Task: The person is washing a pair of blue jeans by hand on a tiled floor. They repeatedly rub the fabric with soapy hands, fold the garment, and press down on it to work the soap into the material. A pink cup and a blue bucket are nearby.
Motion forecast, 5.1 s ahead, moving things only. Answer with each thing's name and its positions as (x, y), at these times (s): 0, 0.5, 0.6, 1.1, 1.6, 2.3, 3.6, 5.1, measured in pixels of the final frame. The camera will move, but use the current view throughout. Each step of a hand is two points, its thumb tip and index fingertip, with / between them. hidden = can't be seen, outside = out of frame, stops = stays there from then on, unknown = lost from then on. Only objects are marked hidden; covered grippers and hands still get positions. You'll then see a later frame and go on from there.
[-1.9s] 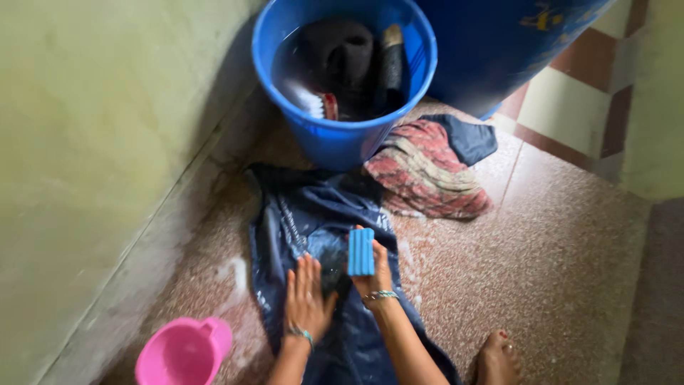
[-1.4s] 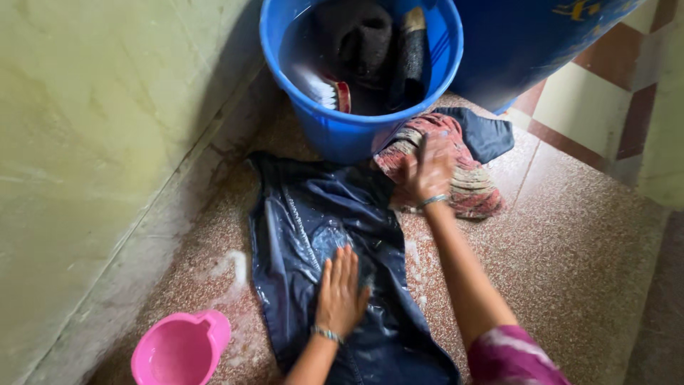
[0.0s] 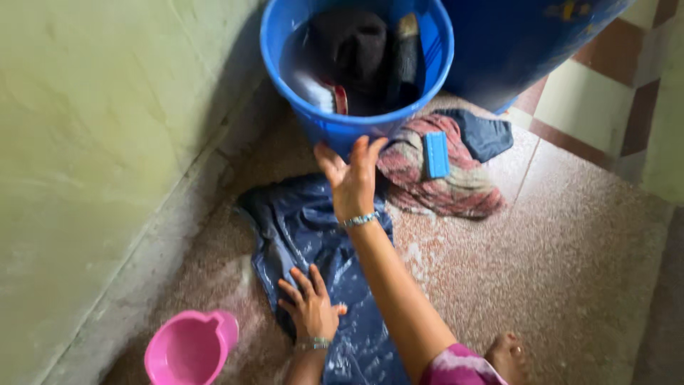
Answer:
dark blue jeans: (342, 294) (344, 287) (345, 285) (357, 290) (329, 275) (326, 266) (326, 290) (305, 285)
blue plastic bucket: (356, 75) (372, 50) (372, 36) (332, 63) stops
left hand: (345, 308)/(311, 266) (341, 309)/(318, 264) (338, 308)/(318, 263) (331, 287)/(314, 256) (315, 242)/(300, 213) outside/(324, 358) (208, 212)/(211, 220) (319, 340)/(289, 315)
right hand: (360, 147)/(385, 139) (387, 68)/(411, 80) (402, 65)/(417, 64) (372, 201)/(382, 185) (332, 314)/(330, 275) (379, 375)/(364, 350) (355, 369)/(346, 335) (273, 225)/(259, 201)

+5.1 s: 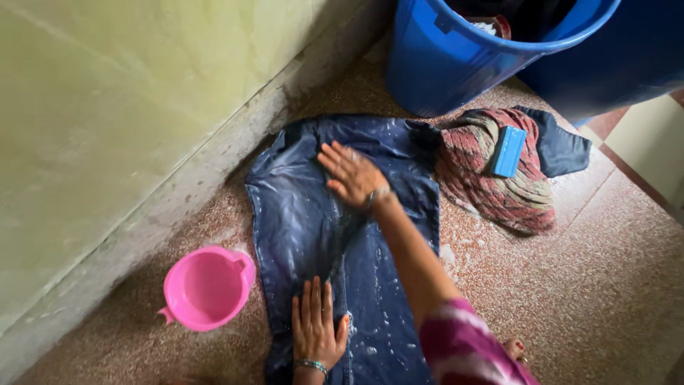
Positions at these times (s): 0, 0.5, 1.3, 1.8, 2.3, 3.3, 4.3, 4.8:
left hand: (347, 314)/(325, 282) (343, 315)/(322, 284) (332, 173)/(338, 143) (347, 309)/(330, 277) (347, 314)/(328, 284) (348, 315)/(331, 284) (342, 261)/(322, 247) (339, 237)/(326, 231)
right hand: (329, 185)/(322, 154) (347, 268)/(356, 238) (363, 327)/(366, 292) (361, 329)/(365, 295) (316, 254)/(317, 223) (318, 216)/(321, 183) (377, 342)/(383, 311) (389, 322)/(387, 305)

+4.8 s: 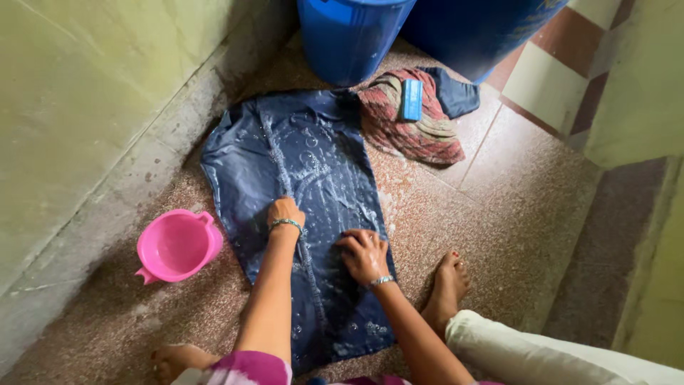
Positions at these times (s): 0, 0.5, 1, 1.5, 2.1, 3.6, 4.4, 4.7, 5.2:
dark blue jeans: (305, 219) (308, 215) (335, 244) (342, 247) (324, 241) (322, 250) (331, 249) (333, 250) (332, 242)
left hand: (295, 205)/(283, 203) (290, 188)/(283, 184) (346, 268)/(345, 266) (289, 217)/(279, 211) (289, 195)/(259, 174) (312, 256)/(278, 236) (347, 270)/(324, 243) (337, 273)/(350, 254) (308, 185)/(306, 174)
right hand: (343, 255)/(339, 241) (347, 235)/(344, 220) (341, 212)/(340, 193) (334, 182)/(344, 159) (322, 196)/(328, 171) (343, 159)/(346, 138) (351, 270)/(374, 243) (332, 314)/(358, 259) (341, 335)/(342, 269)

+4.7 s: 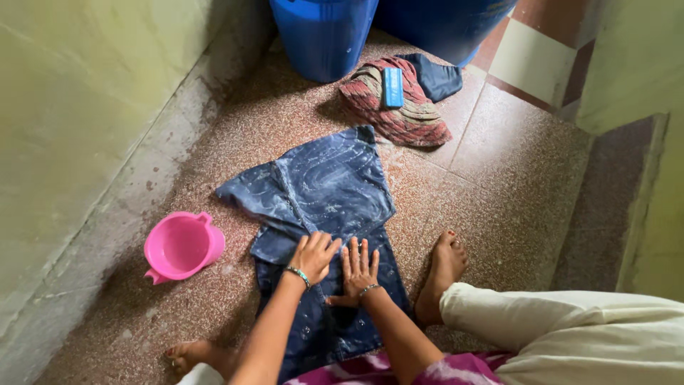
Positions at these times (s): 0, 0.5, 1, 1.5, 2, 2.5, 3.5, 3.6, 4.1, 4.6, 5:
dark blue jeans: (321, 241) (318, 232) (314, 233) (316, 234) (316, 237) (302, 184) (319, 197) (320, 204) (312, 197) (305, 186) (305, 188)
left hand: (327, 262)/(337, 242) (288, 180)/(285, 170) (313, 227)/(316, 202) (279, 244)/(255, 235) (266, 231)/(264, 240) (176, 120)/(172, 141) (246, 267)/(240, 269) (249, 272)/(242, 266) (296, 242)/(265, 227) (289, 233)/(261, 221) (292, 237)/(264, 227)
right hand: (327, 303)/(348, 248) (337, 322)/(334, 259) (336, 314)/(334, 253) (330, 304)/(334, 250) (348, 196)/(361, 199) (396, 102)/(400, 107) (409, 222)/(410, 222) (415, 216)/(420, 214) (309, 236)/(317, 204) (273, 182)/(278, 154) (259, 189)/(240, 179)

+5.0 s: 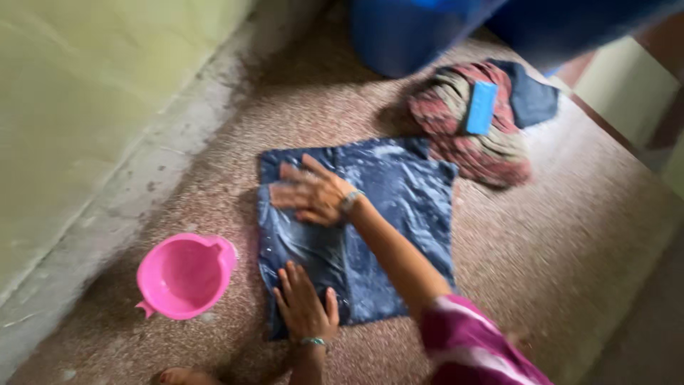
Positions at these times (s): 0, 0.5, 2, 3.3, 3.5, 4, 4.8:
left hand: (330, 292)/(297, 271) (326, 286)/(295, 263) (333, 189)/(314, 161) (352, 311)/(325, 279) (350, 312)/(323, 279) (357, 341)/(320, 282) (348, 335)/(323, 281)
right hand: (298, 221)/(276, 205) (351, 263)/(348, 234) (406, 246)/(428, 226) (330, 168)/(358, 150) (295, 195)/(294, 161) (340, 219)/(360, 193) (277, 249)/(270, 215)

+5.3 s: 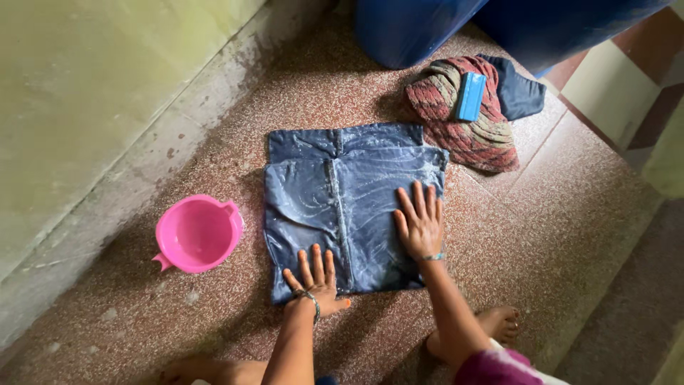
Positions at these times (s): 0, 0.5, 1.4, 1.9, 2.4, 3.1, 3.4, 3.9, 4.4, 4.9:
left hand: (349, 304)/(325, 251) (330, 291)/(311, 251) (330, 297)/(293, 253) (315, 292)/(296, 259) (317, 301)/(297, 262) (328, 328)/(303, 274) (331, 328)/(299, 285) (327, 323)/(296, 286) (320, 316)/(300, 291) (321, 284)/(290, 267)
right hand: (393, 211)/(398, 188) (347, 293)/(342, 262) (280, 203)/(282, 171) (320, 305)/(315, 271) (274, 231)/(269, 198) (262, 234)/(257, 201) (294, 274)/(290, 239) (298, 193)/(311, 157) (327, 272)/(341, 234) (365, 174)/(386, 146)

